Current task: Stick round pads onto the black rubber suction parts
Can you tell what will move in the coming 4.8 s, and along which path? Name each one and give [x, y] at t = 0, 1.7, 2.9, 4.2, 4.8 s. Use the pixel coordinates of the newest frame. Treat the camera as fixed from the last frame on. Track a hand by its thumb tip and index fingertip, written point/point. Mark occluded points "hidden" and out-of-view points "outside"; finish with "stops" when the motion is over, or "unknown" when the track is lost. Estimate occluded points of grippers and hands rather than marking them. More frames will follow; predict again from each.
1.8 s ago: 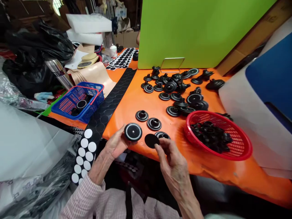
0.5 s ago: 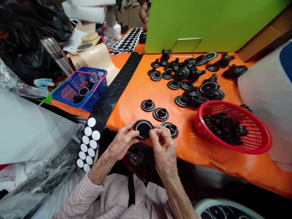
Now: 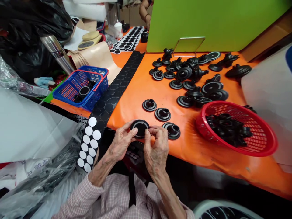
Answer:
black rubber suction part: [171, 131] [171, 131] [173, 131] [154, 132] [152, 131]
round black pad: hidden [113, 123] [196, 144] [156, 132] [154, 132]
long black strip of adhesive pads: [108, 101] [103, 108] [108, 98] stops
left hand: [140, 128]/[141, 121] [92, 117]/[91, 116] [177, 130]/[180, 124] [154, 139]/[159, 124] [154, 134]/[158, 127]
right hand: [147, 130]/[146, 134] [117, 122]/[114, 124] [205, 151]/[196, 149] [166, 134]/[162, 137] [163, 133]/[161, 137]

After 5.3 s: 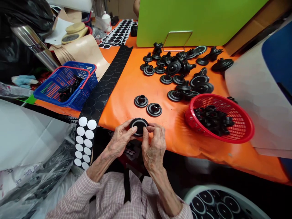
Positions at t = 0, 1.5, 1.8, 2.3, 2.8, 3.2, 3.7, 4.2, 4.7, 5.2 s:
black rubber suction part: [154, 109] [154, 109] [154, 109] [155, 109] [150, 121] [148, 124] [147, 126] [143, 125] [138, 125] [77, 82]
round black pad: hidden [100, 112] [103, 129] [168, 129] [164, 127] [150, 124] [148, 125] [144, 125] [138, 125] [65, 79]
long black strip of adhesive pads: [98, 97] [98, 97] [98, 97] [98, 97] [98, 97] [98, 97] [98, 97] [98, 97] [98, 97] [91, 106]
left hand: [139, 127]/[140, 121] [70, 118]/[71, 118] [106, 127]/[106, 128] [156, 108]/[158, 102] [149, 116]/[155, 117] [147, 125]/[153, 117] [147, 126]/[153, 119] [146, 125]/[148, 119] [138, 125]/[141, 118] [83, 114]/[82, 116]
right hand: [145, 128]/[144, 129] [102, 114]/[99, 117] [108, 138]/[106, 130] [176, 132]/[173, 135] [173, 125]/[168, 126] [160, 123]/[157, 125] [157, 124]/[155, 127] [150, 126]/[147, 126] [143, 124]/[147, 119] [73, 77]/[83, 87]

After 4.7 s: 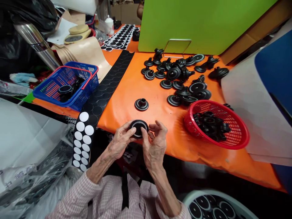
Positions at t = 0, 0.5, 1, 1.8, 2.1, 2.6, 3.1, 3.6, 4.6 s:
black rubber suction part: [139, 128] [71, 81] hidden hidden hidden hidden hidden hidden hidden
black rubber suction part: [141, 105] [141, 105] [141, 105] [141, 105] [141, 105] [143, 105] [144, 120] [144, 126] [140, 125]
round black pad: [139, 129] [70, 80] hidden hidden hidden hidden hidden hidden hidden
round black pad: hidden hidden hidden [107, 129] [129, 128] [165, 129] [157, 128] [146, 126] [141, 126]
long black strip of adhesive pads: [101, 96] [91, 107] [95, 109] [98, 98] stops
left hand: [139, 128]/[142, 122] [84, 115]/[82, 117] [83, 115]/[85, 116] [89, 123]/[89, 129] [130, 122]/[126, 127] [149, 101]/[147, 99] [146, 121]/[148, 115] [146, 130]/[149, 118] [142, 126]/[144, 119]
right hand: [144, 128]/[148, 123] [79, 79]/[87, 89] [91, 124]/[96, 119] [113, 130]/[107, 132] [137, 132]/[135, 127] [174, 129]/[169, 130] [165, 129]/[165, 128] [156, 126]/[153, 128] [148, 127]/[147, 129]

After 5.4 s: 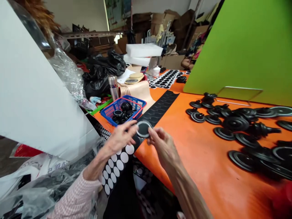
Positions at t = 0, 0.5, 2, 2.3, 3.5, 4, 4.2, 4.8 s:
black rubber suction part: [242, 161] [242, 161] [242, 161] [242, 163] [204, 188] [202, 187] [200, 187] [193, 184]
round black pad: hidden hidden [265, 210] outside [214, 192] [209, 190] [207, 190] [199, 187]
long black strip of adhesive pads: [148, 119] [135, 133] [151, 127] stops
right hand: [150, 128]/[151, 135] [133, 147]/[132, 140] outside outside [236, 205]/[224, 206] [228, 201]/[218, 203] [224, 200]/[215, 202] [212, 197]/[208, 198]

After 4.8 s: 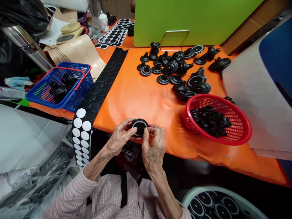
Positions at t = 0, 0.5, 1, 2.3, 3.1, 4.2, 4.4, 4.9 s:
black rubber suction part: [139, 127] [133, 116] [133, 112] [133, 127] [137, 135] [140, 140] [137, 139] [113, 100]
round black pad: [139, 128] [132, 114] hidden hidden hidden hidden hidden hidden
small black plastic cap: hidden hidden hidden [160, 126] [146, 140] [143, 145] [139, 143] [116, 99]
left hand: [141, 128]/[140, 121] [135, 119]/[132, 109] [136, 112]/[135, 109] [136, 125]/[139, 124] [142, 138]/[143, 130] [143, 150]/[142, 132] [142, 148]/[141, 134] [107, 92]/[113, 96]
right hand: [147, 130]/[145, 132] [209, 121]/[201, 121] [192, 115]/[190, 113] [157, 129]/[155, 129] [145, 144]/[145, 136] [144, 148]/[145, 137] [141, 146]/[142, 140] [140, 134]/[137, 132]

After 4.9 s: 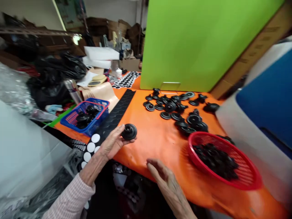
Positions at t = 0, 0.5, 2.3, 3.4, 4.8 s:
black rubber suction part: [129, 132] [94, 108] hidden hidden hidden
pile of black rubber suction parts: [173, 108] [173, 108] [173, 111] [161, 129] [169, 129]
left hand: [125, 126]/[128, 128] [98, 100]/[96, 103] [164, 97]/[163, 96] [153, 117]/[152, 112] [149, 150]/[145, 146]

